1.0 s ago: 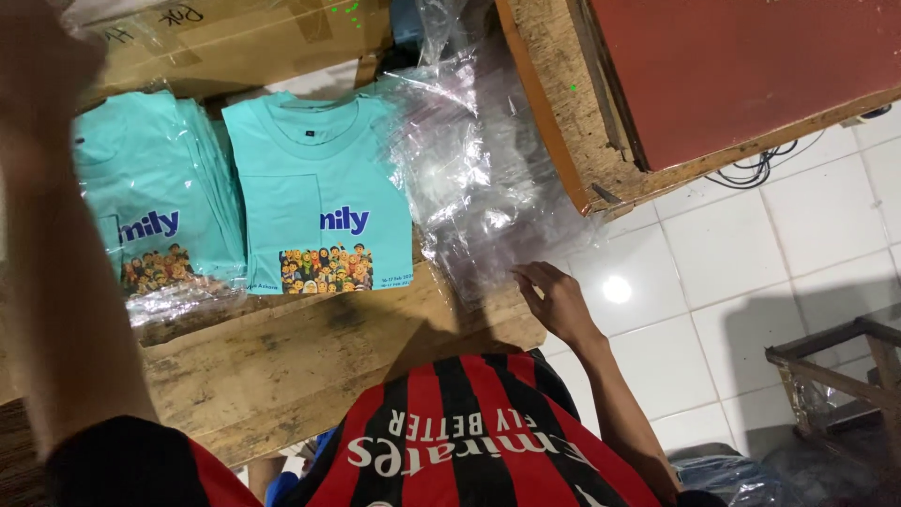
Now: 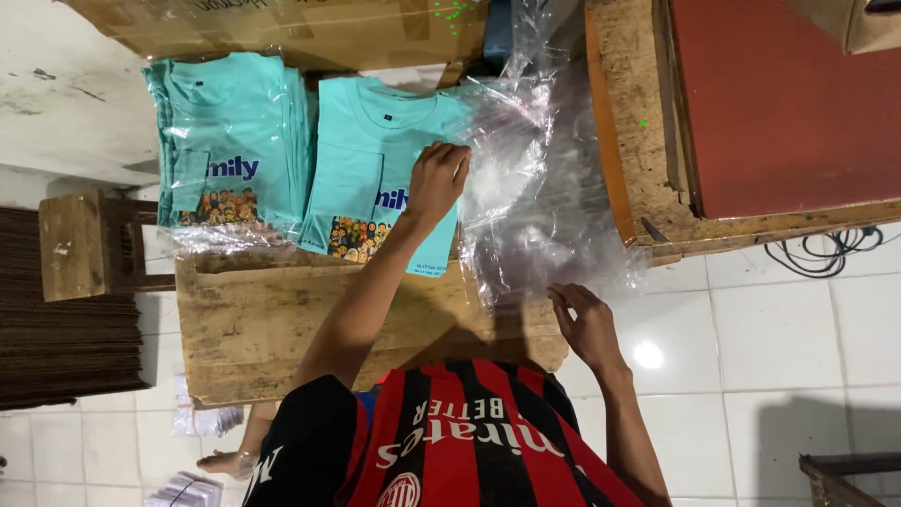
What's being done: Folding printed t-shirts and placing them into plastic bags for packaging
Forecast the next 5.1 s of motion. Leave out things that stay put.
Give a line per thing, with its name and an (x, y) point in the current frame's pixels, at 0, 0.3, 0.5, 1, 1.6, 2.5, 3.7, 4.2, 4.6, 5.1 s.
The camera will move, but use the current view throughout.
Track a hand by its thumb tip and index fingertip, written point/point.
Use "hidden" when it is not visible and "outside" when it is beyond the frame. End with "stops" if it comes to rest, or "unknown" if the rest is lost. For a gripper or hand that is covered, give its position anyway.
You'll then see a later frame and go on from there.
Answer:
clear plastic bag: (524, 186) (524, 186) (518, 194) (504, 186) (494, 171) (445, 150) (263, 381) (265, 355) (263, 360) (221, 341)
left hand: (467, 159)/(470, 158) (464, 170)/(465, 147) (464, 168)/(459, 151) (440, 153)/(441, 145) (436, 141)/(437, 138) (381, 161)/(385, 154) (160, 401)/(166, 398) (198, 372)/(208, 363) (171, 384)/(184, 379) (87, 378)/(100, 378)
right hand: (552, 298)/(547, 291) (550, 302)/(546, 293) (552, 304)/(547, 296) (555, 309)/(549, 300) (557, 302)/(549, 292) (550, 300)/(539, 293) (155, 417)/(160, 430) (182, 416)/(183, 414) (196, 374)/(210, 376) (220, 322)/(227, 317)

